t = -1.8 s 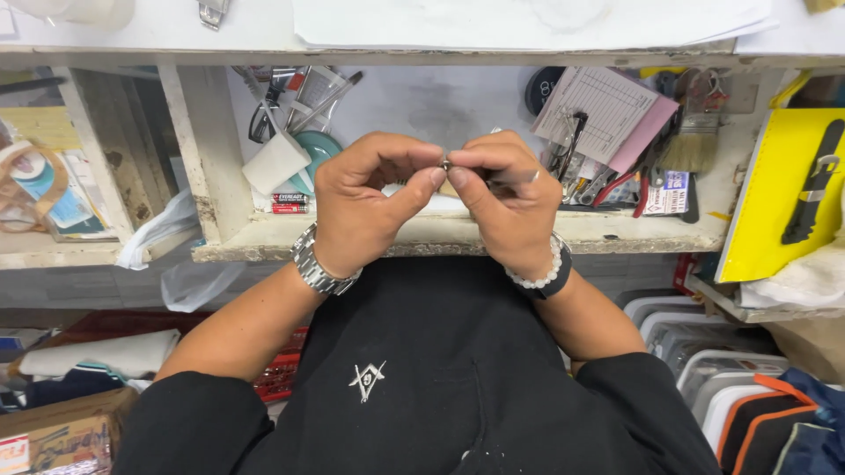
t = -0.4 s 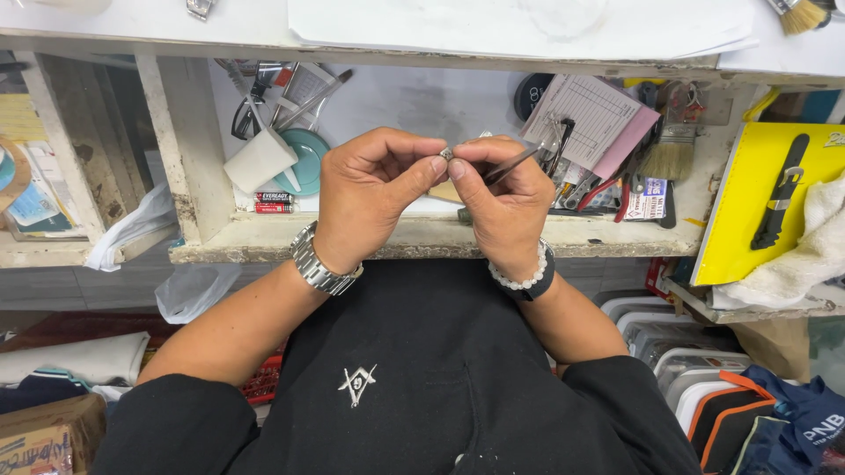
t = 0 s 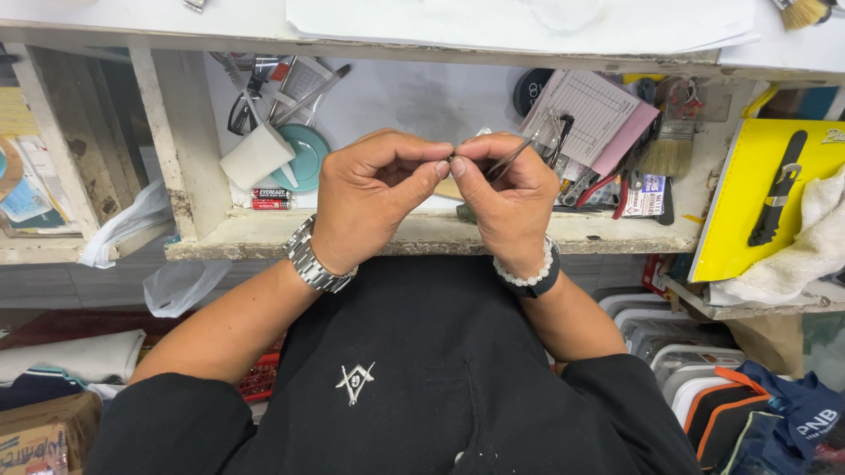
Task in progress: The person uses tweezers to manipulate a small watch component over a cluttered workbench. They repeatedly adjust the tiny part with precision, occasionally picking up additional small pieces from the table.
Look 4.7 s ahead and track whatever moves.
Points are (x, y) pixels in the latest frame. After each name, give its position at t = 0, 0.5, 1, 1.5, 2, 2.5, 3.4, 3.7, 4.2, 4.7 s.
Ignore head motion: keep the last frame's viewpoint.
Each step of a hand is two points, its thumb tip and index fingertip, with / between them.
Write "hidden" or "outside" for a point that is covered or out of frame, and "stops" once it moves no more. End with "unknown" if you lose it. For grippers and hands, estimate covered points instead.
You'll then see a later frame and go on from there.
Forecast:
steel tweezers: (510, 160) (512, 150) (515, 156) (507, 160) (532, 135) (558, 145) (550, 172) (550, 173) (550, 180) (536, 185)
small metal watch component: (452, 157) (453, 166) (450, 163) (446, 159) (444, 155) (436, 144) (428, 144) stops
left hand: (443, 165)/(443, 145) (446, 174)/(448, 152) (450, 168)/(446, 150) (447, 163)/(443, 145) (441, 158)/(437, 143) (436, 146)/(434, 131) (427, 148)/(423, 130) (423, 151)/(417, 125) (422, 151)/(414, 136) (427, 150)/(419, 129)
right hand: (457, 160)/(465, 150) (450, 169)/(463, 157) (451, 169)/(460, 157) (451, 168)/(459, 151) (492, 140)/(475, 122) (570, 135)/(530, 126) (498, 157)/(503, 134) (500, 156)/(502, 133) (498, 160)/(497, 139) (488, 168)/(492, 147)

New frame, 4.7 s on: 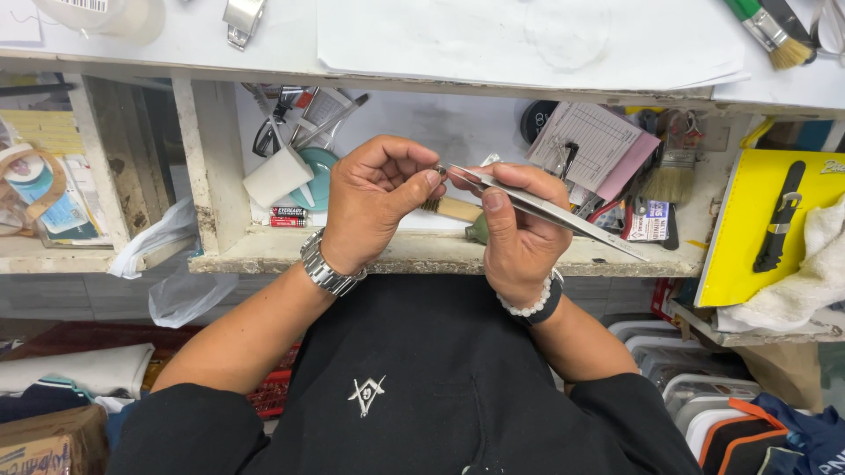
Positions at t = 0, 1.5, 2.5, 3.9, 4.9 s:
steel tweezers: (541, 208) (522, 224) (520, 224) (510, 232) (518, 229)
right hand: (496, 192)/(500, 173) (473, 193)/(481, 185) (470, 191)/(478, 183) (473, 193)/(475, 188) (483, 192)/(486, 186)

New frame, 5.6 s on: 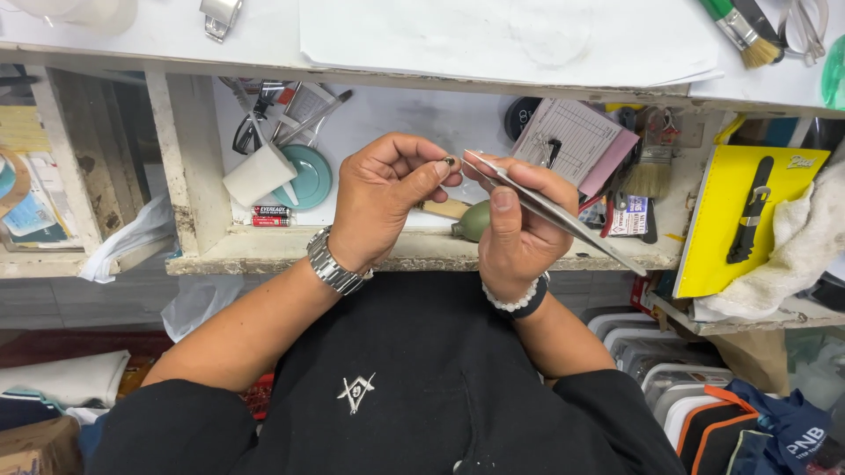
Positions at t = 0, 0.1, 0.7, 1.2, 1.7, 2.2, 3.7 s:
steel tweezers: (549, 208) (548, 212) (535, 219) (524, 223) (530, 222) (525, 220) (507, 234)
right hand: (508, 188)/(515, 174) (506, 187)/(513, 176) (491, 191)/(502, 181) (472, 188)/(485, 182) (476, 188)/(486, 181) (475, 185)/(485, 179) (461, 195)/(472, 189)

